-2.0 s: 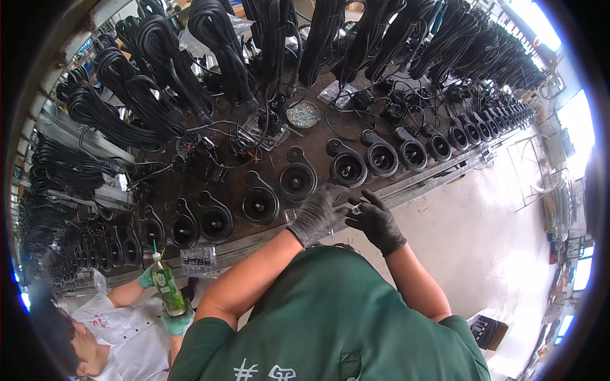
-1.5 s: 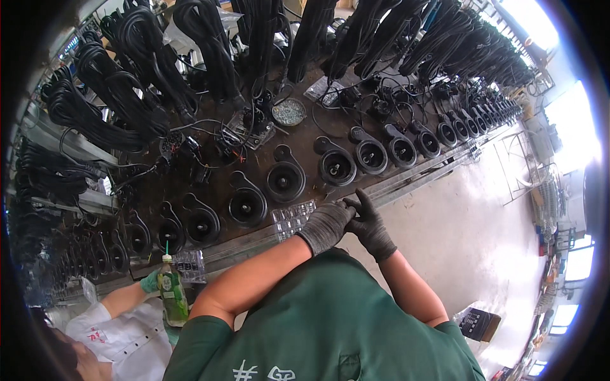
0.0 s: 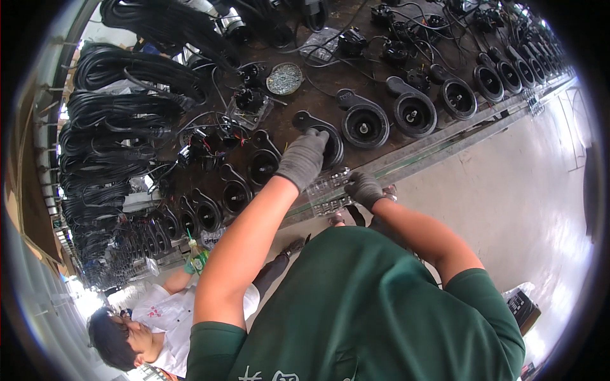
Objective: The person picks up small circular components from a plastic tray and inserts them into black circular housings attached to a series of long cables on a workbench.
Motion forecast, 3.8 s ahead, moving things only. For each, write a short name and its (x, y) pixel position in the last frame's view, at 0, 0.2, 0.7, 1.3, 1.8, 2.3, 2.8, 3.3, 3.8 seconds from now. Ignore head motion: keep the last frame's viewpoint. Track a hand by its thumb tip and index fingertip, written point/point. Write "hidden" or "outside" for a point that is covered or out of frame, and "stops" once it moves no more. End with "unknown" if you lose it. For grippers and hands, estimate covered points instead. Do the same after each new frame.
clear plastic parts tray: (329, 191) (353, 183) (372, 173) (405, 175) (431, 174) (418, 159) (429, 153) (427, 152) (441, 150)
small round metal seal: hidden hidden hidden hidden (441, 158) (363, 121) (360, 123) (360, 120) (359, 118)
left hand: (318, 150)/(322, 143) (316, 150)/(318, 145) (314, 150)/(314, 146) (415, 179)/(418, 158) (430, 173)/(435, 151) (360, 122)/(354, 119) (358, 123)/(354, 119) (354, 128)/(354, 124) (357, 130)/(357, 128)
right hand: (346, 188)/(351, 182) (369, 177)/(373, 174) (389, 171)/(385, 161) (421, 184)/(410, 167) (444, 183)/(431, 163) (445, 169)/(431, 154) (456, 163)/(439, 150) (456, 157)/(437, 151) (471, 152)/(450, 143)

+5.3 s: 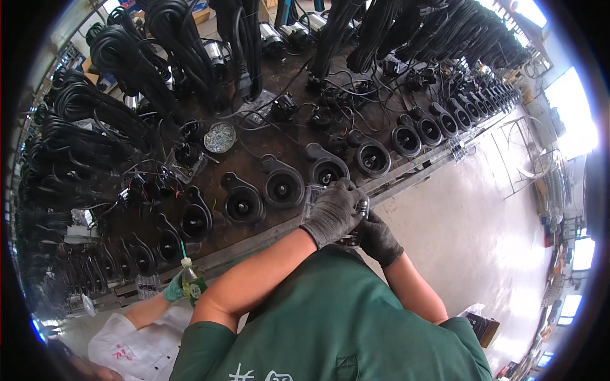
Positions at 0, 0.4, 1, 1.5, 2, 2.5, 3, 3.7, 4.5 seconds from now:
clear plastic parts tray: (335, 215) (355, 197) (391, 168) (400, 163) (408, 160) (411, 160) (419, 163) (421, 165) (431, 160)
small round metal seal: (360, 205) (335, 160) (324, 175) (317, 175) (315, 177) (328, 172) (334, 172) stops
small round metal seal: hidden hidden hidden hidden hidden hidden (409, 168) (413, 168) (367, 161)
left hand: (358, 213)/(362, 197) (331, 163)/(329, 163) (323, 178)/(317, 175) (312, 183)/(311, 178) (311, 185)/(310, 179) (327, 176)/(325, 164) (398, 188)/(397, 163) (406, 188)/(401, 169) (359, 159)/(356, 159)
right hand: (356, 222)/(349, 204) (379, 206)/(368, 190) (416, 173)/(401, 166) (423, 168)/(403, 161) (436, 169)/(404, 159) (440, 172)/(404, 163) (447, 173)/(413, 156) (447, 174)/(416, 159) (455, 173)/(428, 157)

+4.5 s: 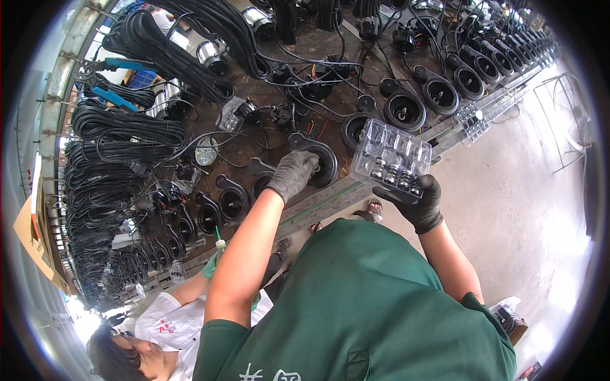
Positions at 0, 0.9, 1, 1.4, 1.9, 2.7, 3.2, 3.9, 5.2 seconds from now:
clear plastic parts tray: (391, 161) (400, 151) (402, 150) (400, 149) (400, 152) (407, 163) (438, 158) (452, 118) (452, 104)
small round metal seal: hidden hidden hidden hidden hidden (389, 176) (361, 132) (346, 136) (342, 135)
left hand: (314, 162)/(315, 160) (313, 170)/(312, 163) (313, 170)/(312, 162) (305, 169)/(306, 168) (305, 167)/(306, 165) (382, 190)/(398, 164) (360, 127)/(359, 123) (348, 140)/(346, 131) (347, 141)/(346, 136)
right hand: (425, 180)/(393, 154) (433, 171)/(400, 148) (435, 168)/(401, 147) (433, 166)/(399, 148) (428, 171)/(396, 155) (435, 187)/(410, 159) (457, 182)/(443, 156) (475, 138)/(450, 117) (480, 122)/(454, 109)

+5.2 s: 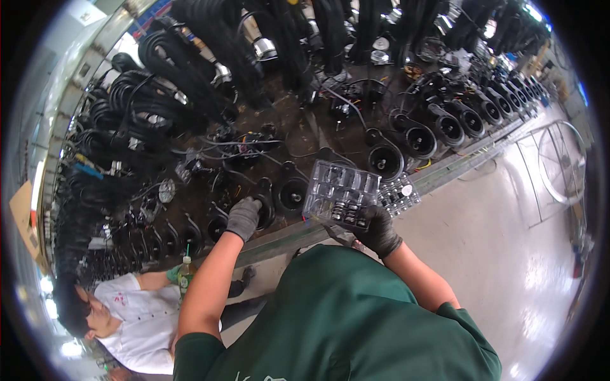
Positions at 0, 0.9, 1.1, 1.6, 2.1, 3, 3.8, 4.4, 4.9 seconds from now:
clear plastic parts tray: (341, 195) (361, 194) (371, 191) (376, 190) (373, 188) (372, 188) (373, 197) (427, 200) (431, 200)
small round metal seal: hidden (309, 188) (293, 194) stops
small round metal seal: hidden hidden hidden hidden hidden hidden (380, 217) (341, 179) (345, 175)
left hand: (257, 212)/(259, 207) (315, 193)/(309, 184) (291, 194)/(291, 190) (295, 193)/(293, 185) (291, 199)/(292, 192) (288, 198)/(291, 194) (375, 231)/(376, 206) (341, 179)/(337, 179) (339, 181)/(342, 177)
right hand: (368, 215)/(347, 198) (375, 215)/(368, 204) (390, 208)/(377, 193) (396, 209)/(382, 190) (394, 206)/(378, 189) (391, 206)/(376, 192) (391, 218)/(378, 200) (436, 224)/(434, 203) (440, 224)/(438, 204)

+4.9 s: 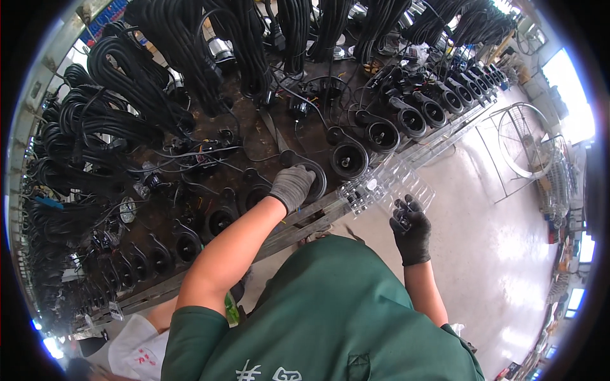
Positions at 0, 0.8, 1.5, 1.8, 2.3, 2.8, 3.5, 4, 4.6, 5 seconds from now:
clear plastic parts tray: (399, 193) (396, 192) (386, 153) (389, 151) (389, 153) (392, 152) (401, 133) (415, 129) (418, 131) (427, 148)
small round metal seal: hidden hidden hidden (406, 173) (408, 173) (408, 171) (355, 159) (334, 162) stops
left hand: (302, 183)/(306, 178) (304, 185)/(306, 182) (404, 191)/(402, 160) (409, 184)/(407, 160) (408, 181)/(406, 162) (411, 181)/(407, 160) (356, 160)/(353, 152) (337, 167)/(331, 161) (330, 170)/(328, 162) (334, 166)/(331, 163)
right hand: (411, 216)/(407, 196) (407, 214)/(403, 196) (415, 166)/(386, 156) (413, 159)/(396, 159) (410, 159)/(393, 158) (414, 157)/(404, 159) (424, 143)/(413, 142) (436, 142)/(425, 138) (440, 145)/(428, 139) (449, 156)/(436, 151)

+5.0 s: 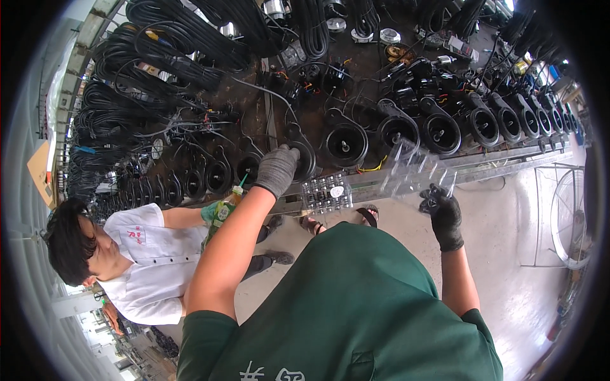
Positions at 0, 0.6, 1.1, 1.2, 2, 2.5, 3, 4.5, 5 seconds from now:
clear plastic parts tray: (417, 175) (393, 197) (387, 195) (388, 196) (377, 198) (362, 198) (358, 196) (350, 197) (348, 194)
clear parts tray with round sticker: (327, 193) (327, 193) (327, 193) (327, 194) (321, 203) (352, 191) (354, 190) (348, 190) (345, 187)
left hand: (292, 162)/(293, 158) (290, 161)/(294, 158) (312, 213)/(311, 212) (317, 209)/(314, 207) (312, 223)/(319, 211) (347, 208)/(353, 192) (345, 208)/(339, 188) (334, 201)/(329, 189) (333, 199)/(324, 186)
right hand: (443, 198)/(431, 184) (411, 203)/(409, 192) (402, 197)/(402, 191) (403, 199)/(404, 191) (395, 202)/(394, 193) (382, 185)/(370, 184) (375, 189)/(368, 184) (370, 189)/(374, 177) (366, 177)/(368, 171)

